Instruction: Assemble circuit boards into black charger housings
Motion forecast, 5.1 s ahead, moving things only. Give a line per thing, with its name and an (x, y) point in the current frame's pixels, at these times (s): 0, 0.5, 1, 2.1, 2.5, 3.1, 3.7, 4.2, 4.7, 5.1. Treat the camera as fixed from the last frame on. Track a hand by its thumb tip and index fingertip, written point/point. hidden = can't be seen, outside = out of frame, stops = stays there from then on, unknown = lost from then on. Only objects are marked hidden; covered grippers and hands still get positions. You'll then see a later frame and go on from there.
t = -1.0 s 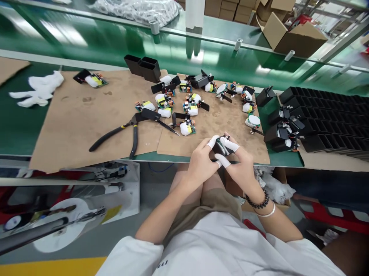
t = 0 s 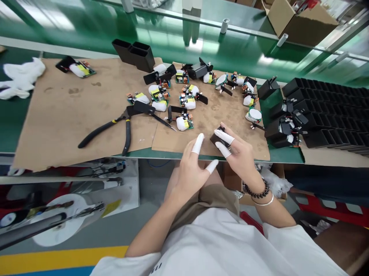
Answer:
black charger housing: (219, 138) (224, 146) (225, 148) (189, 128) outside outside (156, 23) stops
black charger housing: (123, 51) (123, 51) (123, 51) (123, 51) (123, 51) (168, 91) (216, 134) stops
circuit board with plug cap: (221, 81) (221, 81) (221, 81) (221, 81) (221, 81) (221, 81) (223, 82) (220, 83) (206, 89) (224, 99)
left hand: (212, 157)/(203, 132) (226, 151)/(220, 129) (251, 159)/(221, 124) (196, 138)/(202, 127) (123, 54)/(118, 27) unknown
right hand: (217, 143)/(211, 131) (227, 145)/(225, 126) (238, 149)/(225, 146) (203, 140)/(223, 84) (228, 46)/(248, 18) (227, 59)/(234, 38) (225, 96)/(222, 83) (224, 95)/(214, 82) (208, 97)/(201, 89) (232, 101)/(218, 102)

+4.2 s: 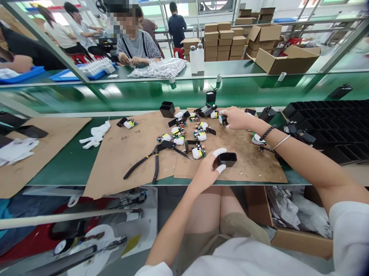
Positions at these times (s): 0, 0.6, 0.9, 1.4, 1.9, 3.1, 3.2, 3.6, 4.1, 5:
black charger housing: (227, 159) (227, 160) (227, 160) (227, 158) (227, 159) (239, 162) (239, 166) (247, 182) (249, 184) (248, 188)
circuit board with plug cap: (223, 119) (213, 124) (228, 130) (227, 128) (227, 128) (260, 167) (261, 173) (280, 201) (280, 202) (275, 204)
left hand: (224, 165)/(226, 149) (224, 166)/(226, 150) (222, 166)/(226, 150) (221, 166)/(224, 149) (222, 166)/(224, 150) (242, 176)/(244, 153) (243, 177)/(247, 155) (249, 189)/(261, 170) (252, 191)/(262, 172) (256, 194)/(261, 175)
right hand: (228, 126)/(218, 117) (215, 129)/(209, 123) (236, 130)/(224, 132) (226, 133)/(229, 119) (224, 133)/(227, 129) (248, 173)/(261, 154) (248, 178)/(262, 158) (260, 201)/(283, 184) (258, 205)/(280, 186) (254, 206)/(268, 184)

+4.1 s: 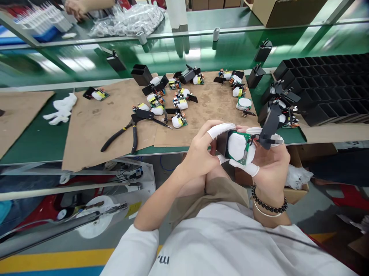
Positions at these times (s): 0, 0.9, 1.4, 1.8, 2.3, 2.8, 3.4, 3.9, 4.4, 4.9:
black charger housing: (224, 143) (223, 147) (220, 146) (218, 143) (216, 139) (215, 134) (207, 131) (209, 133) (209, 130) (210, 128)
circuit board with plug cap: (239, 147) (232, 151) (226, 145) (223, 140) (220, 136) hidden hidden hidden hidden hidden
left hand: (226, 150)/(235, 129) (229, 151)/(233, 131) (217, 154)/(223, 133) unknown
right hand: (226, 159)/(246, 136) (223, 160)/(236, 136) (216, 156)/(225, 132) (237, 138)/(245, 116) (224, 134)/(223, 126) (210, 139)/(213, 130) (209, 138)/(207, 134) (206, 142)/(212, 123) (217, 138)/(216, 126) (216, 139)/(224, 118)

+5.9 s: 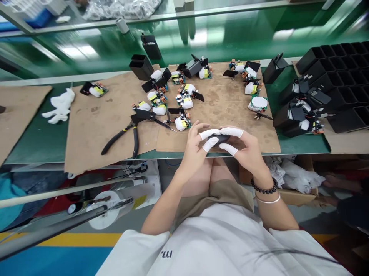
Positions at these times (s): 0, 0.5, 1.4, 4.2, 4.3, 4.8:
black charger housing: (219, 139) (221, 140) (239, 167) (190, 28) stops
black charger housing: (141, 69) (141, 69) (141, 69) (212, 113) (211, 114) (209, 126)
circuit board with plug cap: (238, 67) (238, 67) (238, 67) (229, 94) (231, 104) (226, 94)
left hand: (215, 138)/(217, 132) (197, 140)/(191, 125) (258, 193)/(232, 134) (212, 118)/(210, 105) (212, 119)/(209, 104) (216, 132)/(204, 96)
right hand: (219, 144)/(218, 130) (219, 145)/(218, 139) (250, 154)/(226, 174) (245, 100)/(240, 107) (251, 99)/(244, 106) (223, 100)/(229, 89)

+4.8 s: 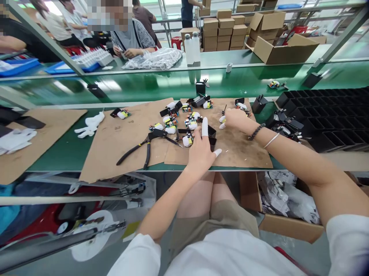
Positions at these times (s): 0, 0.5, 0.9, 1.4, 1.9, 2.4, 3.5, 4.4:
black charger housing: (211, 143) (213, 153) (220, 157) (224, 169) (225, 173) (222, 172) (222, 174) (219, 149)
circuit board with plug cap: (224, 120) (225, 126) (235, 155) (239, 171) (238, 174) (232, 174) (221, 172) (220, 147)
left hand: (217, 149)/(207, 121) (220, 164)/(206, 135) (227, 169)/(226, 145) (231, 178)/(237, 153) (230, 179)/(239, 155) (234, 182)/(234, 157) (227, 191)/(226, 165) (213, 161)/(211, 142)
right hand: (222, 124)/(227, 117) (226, 128)/(223, 131) (232, 170)/(236, 144) (233, 185)/(235, 158) (232, 186)/(238, 159) (230, 183)/(231, 159) (231, 163)/(229, 157) (215, 156)/(218, 148)

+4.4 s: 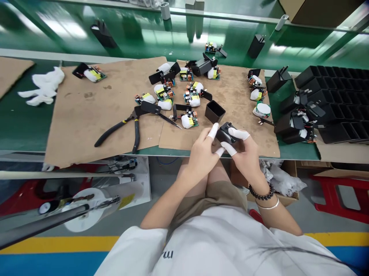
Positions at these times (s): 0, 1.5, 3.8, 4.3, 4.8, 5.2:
black charger housing: (227, 134) (232, 143) (232, 33) stops
black charger housing: (215, 112) (215, 112) (215, 112) (215, 112) (215, 111) (218, 127)
circuit board with plug cap: (212, 48) (212, 48) (133, 24) (247, 125) (239, 123) (244, 119)
left hand: (217, 146)/(218, 124) (236, 156)/(224, 126) (155, 46)/(127, 24) (245, 140)/(240, 116) (219, 121)/(213, 100) (228, 140)/(215, 112)
right hand: (222, 142)/(226, 133) (235, 143)/(239, 140) (250, 13)/(255, 25) (258, 143)/(254, 141) (231, 128)/(242, 122) (232, 125)/(232, 123)

